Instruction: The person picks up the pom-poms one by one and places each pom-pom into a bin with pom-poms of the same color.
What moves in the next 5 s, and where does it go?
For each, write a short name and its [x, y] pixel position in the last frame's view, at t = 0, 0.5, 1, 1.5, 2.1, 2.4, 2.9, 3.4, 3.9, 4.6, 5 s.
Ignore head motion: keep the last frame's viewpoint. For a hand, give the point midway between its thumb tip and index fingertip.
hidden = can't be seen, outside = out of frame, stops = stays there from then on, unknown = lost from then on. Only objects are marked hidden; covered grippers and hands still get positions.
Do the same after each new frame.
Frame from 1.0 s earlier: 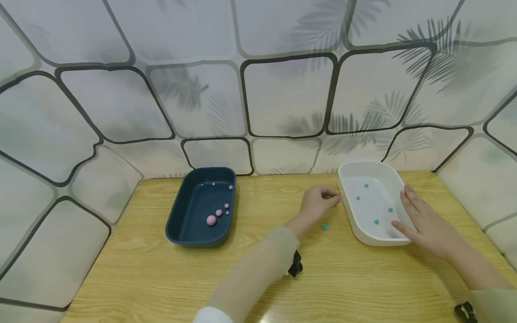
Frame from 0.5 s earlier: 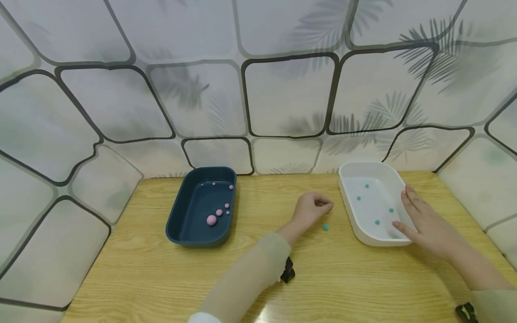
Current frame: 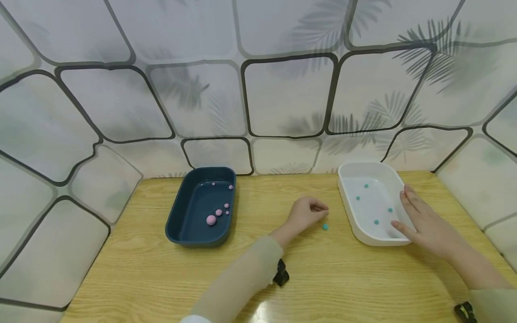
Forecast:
small teal pom-pom: [325, 227] [325, 227] [326, 227] [326, 227] [328, 224] [331, 221] [344, 210] [356, 201] [362, 196] [365, 195] [366, 194]
left hand: [328, 211] [327, 220] [328, 225] [327, 227] [329, 224] [332, 220] [345, 210] [357, 202] [362, 196] stops

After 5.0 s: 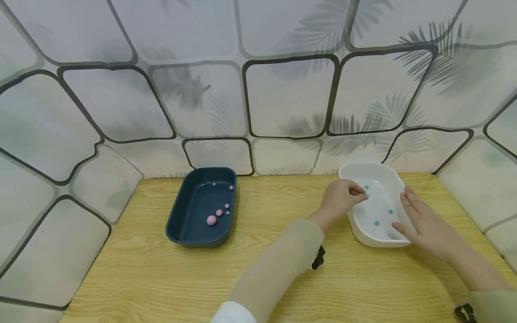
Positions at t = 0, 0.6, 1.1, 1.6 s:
small teal pom-pom: [367, 196] [389, 214] stops

